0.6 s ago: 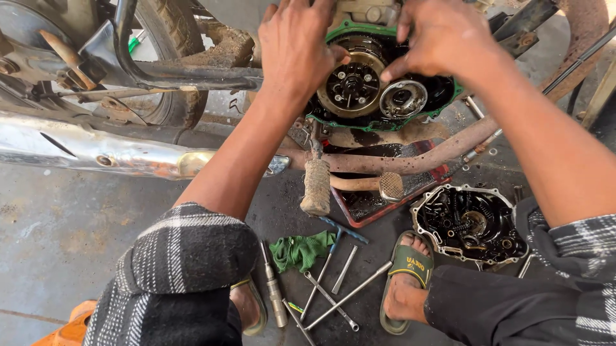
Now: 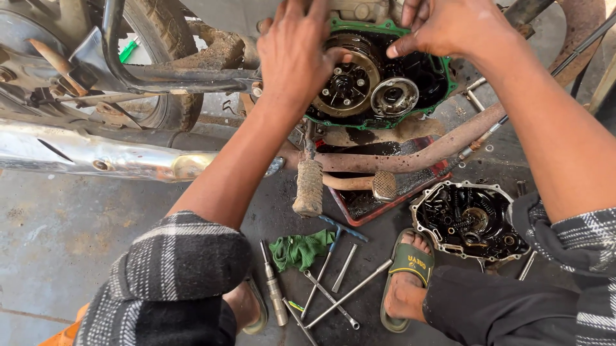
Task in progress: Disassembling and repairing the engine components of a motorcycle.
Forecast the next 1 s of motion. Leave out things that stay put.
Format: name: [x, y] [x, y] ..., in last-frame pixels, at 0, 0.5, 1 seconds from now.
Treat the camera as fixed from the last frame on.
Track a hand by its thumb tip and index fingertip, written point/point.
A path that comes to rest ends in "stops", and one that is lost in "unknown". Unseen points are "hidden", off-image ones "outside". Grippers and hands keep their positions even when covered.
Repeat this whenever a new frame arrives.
left hand: [344, 53]/[323, 9] [312, 66]/[279, 44] [324, 61]/[290, 47]
right hand: [390, 55]/[414, 29] [403, 58]/[426, 36] [372, 70]/[397, 41]

